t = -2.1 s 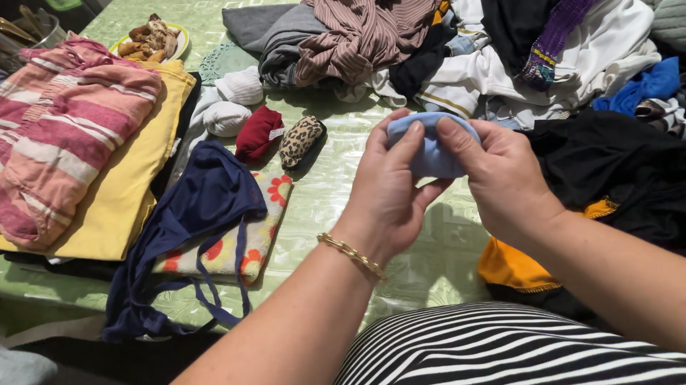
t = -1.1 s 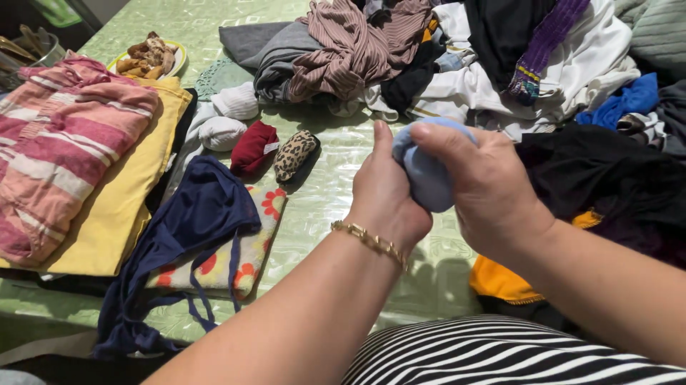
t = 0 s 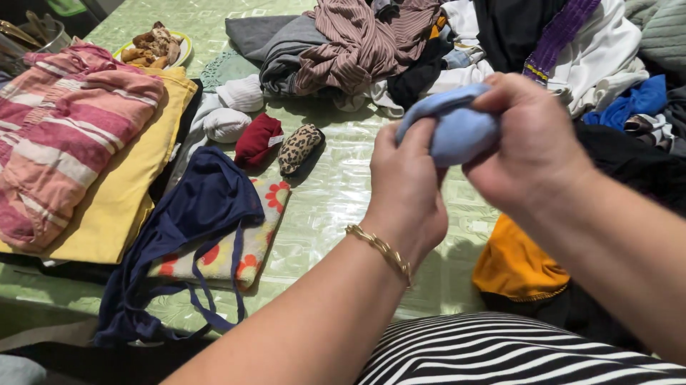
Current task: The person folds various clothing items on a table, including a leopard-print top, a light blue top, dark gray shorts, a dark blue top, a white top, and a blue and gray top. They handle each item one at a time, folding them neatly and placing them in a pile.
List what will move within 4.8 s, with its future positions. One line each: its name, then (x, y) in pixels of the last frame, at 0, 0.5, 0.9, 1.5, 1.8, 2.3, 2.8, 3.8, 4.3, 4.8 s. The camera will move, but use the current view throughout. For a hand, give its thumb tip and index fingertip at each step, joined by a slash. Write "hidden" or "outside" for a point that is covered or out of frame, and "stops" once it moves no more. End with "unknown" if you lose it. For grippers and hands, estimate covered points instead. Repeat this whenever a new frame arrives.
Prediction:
light blue socks: (452, 126) (425, 112) (407, 145) (296, 162) (273, 158) (264, 113) (268, 120) stops
dark gray shorts: (676, 105) (676, 105) (676, 105) (676, 105) (676, 105) (676, 105) (676, 105) (685, 99) (625, 106) (511, 138)
light gray underwear: (652, 130) (652, 130) (652, 130) (652, 130) (652, 130) (652, 130) (652, 130) (617, 110) (570, 124) (454, 177)
blue and gray underwear: (632, 104) (632, 104) (632, 104) (632, 104) (632, 104) (632, 104) (632, 104) (632, 104) (570, 71) (398, 175)
black and orange garment: (600, 225) (600, 225) (600, 225) (600, 225) (600, 225) (600, 225) (600, 225) (609, 226) (584, 228) (651, 192)
left hand: (436, 112)/(433, 114) (395, 73)/(410, 91) (433, 161)/(418, 162) (325, 168)/(339, 171) (323, 160)/(323, 173) (331, 163)/(336, 138) (376, 175)/(375, 143) (568, 284)/(575, 195) (545, 217)/(552, 207) (572, 249)/(576, 242)
right hand: (480, 93)/(481, 86) (442, 132)/(429, 149) (443, 113)/(419, 118) (370, 104)/(382, 123) (348, 114)/(353, 128) (389, 150)/(382, 158) (554, 204)/(634, 185) (588, 143)/(630, 99) (577, 121)/(580, 103) (532, 177)/(543, 141)

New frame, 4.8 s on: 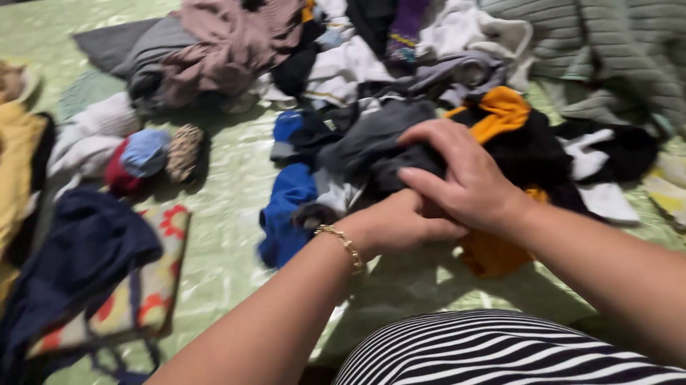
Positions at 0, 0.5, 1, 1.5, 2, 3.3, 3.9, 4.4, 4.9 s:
dark gray shorts: (381, 144) (406, 137) (425, 144) (387, 193) (381, 219) outside outside outside outside
dark navy socks: (327, 130) (334, 146) (351, 153) stops
light gray underwear: (332, 198) (324, 241) (278, 228) (211, 241) (253, 247) stops
blue and gray underwear: (285, 203) (278, 165) (251, 176) (203, 208) stops
left hand: (460, 231)/(464, 221) (325, 237)/(312, 208) (248, 225)/(251, 218) (320, 209)/(329, 169) (360, 218)/(355, 195) outside/(248, 357) outside outside outside
right hand: (410, 176)/(410, 140) (425, 172)/(421, 133) (428, 143)/(426, 113) (380, 256)/(370, 231) (381, 162)/(392, 131) (532, 289)/(521, 281) (623, 315)/(565, 313) (581, 332)/(559, 307) (505, 353)/(508, 323)

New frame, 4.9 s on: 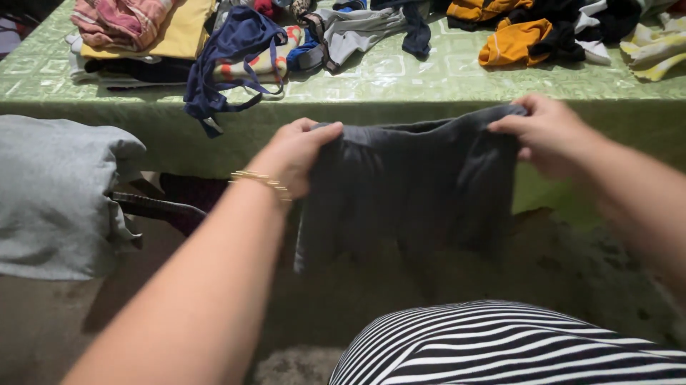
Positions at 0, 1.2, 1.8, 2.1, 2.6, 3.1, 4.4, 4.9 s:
dark gray shorts: (407, 182) (383, 166) (318, 168) (328, 129) (328, 82) (191, 20) outside outside
left hand: (345, 129)/(340, 134) (327, 123)/(313, 120) (358, 164)/(374, 162) (360, 141)/(371, 135) (336, 81)/(334, 62) (104, 25)/(142, 6) (90, 5)/(76, 18) (91, 14)/(32, 16)
right hand: (493, 125)/(500, 113) (389, 128)/(374, 114) (354, 136)/(335, 169) (366, 202)/(356, 205) (381, 61)/(343, 65) outside outside outside

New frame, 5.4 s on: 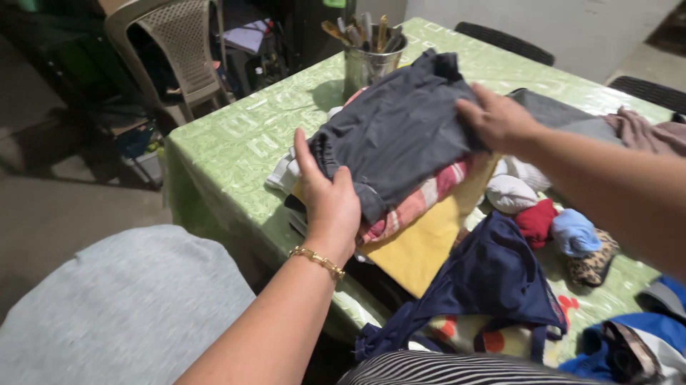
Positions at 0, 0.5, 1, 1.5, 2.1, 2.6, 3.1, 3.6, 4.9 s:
light gray underwear: (652, 353) (652, 353) (652, 353) (641, 351) outside outside outside stops
left hand: (344, 169)/(303, 124) (420, 199)/(407, 147) (595, 354)/(607, 307) outside/(671, 360) outside outside outside outside outside
right hand: (463, 104)/(484, 87) (470, 189)/(481, 146) (617, 356)/(631, 301) outside outside outside outside outside outside

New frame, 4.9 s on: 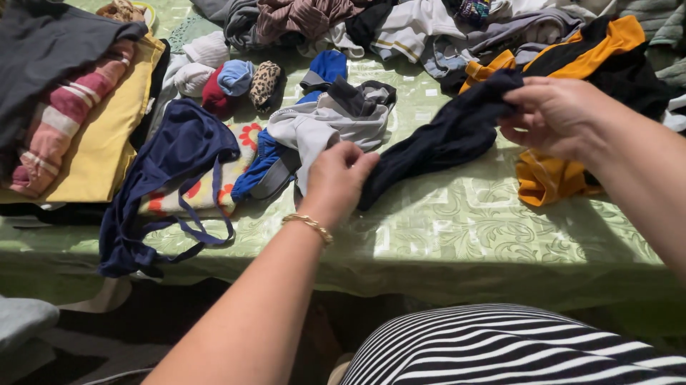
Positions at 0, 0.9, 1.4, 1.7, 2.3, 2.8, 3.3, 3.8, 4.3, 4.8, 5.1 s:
dark navy socks: (445, 137) (438, 154) (436, 153) (430, 166) (435, 153) (495, 149) (507, 159) (508, 151) (498, 150) (502, 170) (489, 176)
left hand: (375, 155)/(364, 164) (397, 186)/(388, 188) (407, 162)/(426, 192) (415, 149)/(440, 162) (426, 119)/(418, 94) (486, 161)/(495, 121) (479, 144)/(479, 110) (496, 138)/(472, 121) (482, 165)/(513, 97) (505, 169)/(490, 154) (485, 142)/(464, 148)
right hand: (504, 95)/(507, 89) (445, 224)/(417, 189) (440, 203)/(427, 179) (444, 191)/(430, 184) (458, 184)/(443, 181) (491, 134)/(476, 140) (505, 124)/(502, 114) (504, 120)/(502, 114) (483, 138)/(472, 133) (474, 159)/(467, 164) (475, 179)/(455, 162)

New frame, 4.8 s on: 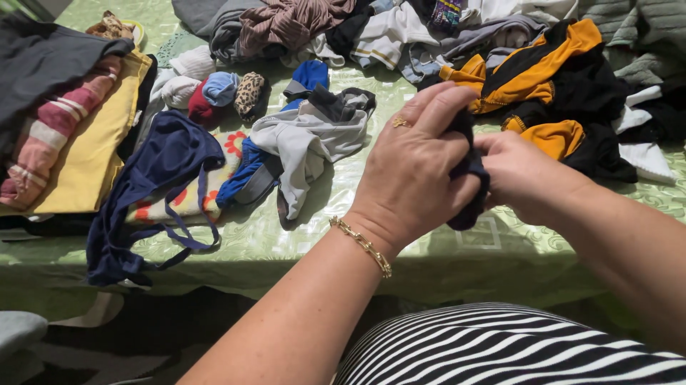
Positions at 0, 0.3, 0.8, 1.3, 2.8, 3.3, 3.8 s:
dark navy socks: (469, 171) (460, 178) (447, 128) (432, 131) (379, 124) (295, 100) (227, 73)
left hand: (471, 169)/(456, 156) (454, 145)/(435, 151) (420, 133)/(425, 132) (408, 130)/(400, 137) (364, 129)/(352, 121) (309, 82)/(321, 79) (222, 48)/(241, 54)
right hand: (449, 162)/(443, 168) (451, 181)/(432, 166) (464, 126)/(467, 104) (475, 114)/(433, 109) (415, 126)/(411, 114) (344, 74)/(331, 81) (267, 87)/(266, 93)

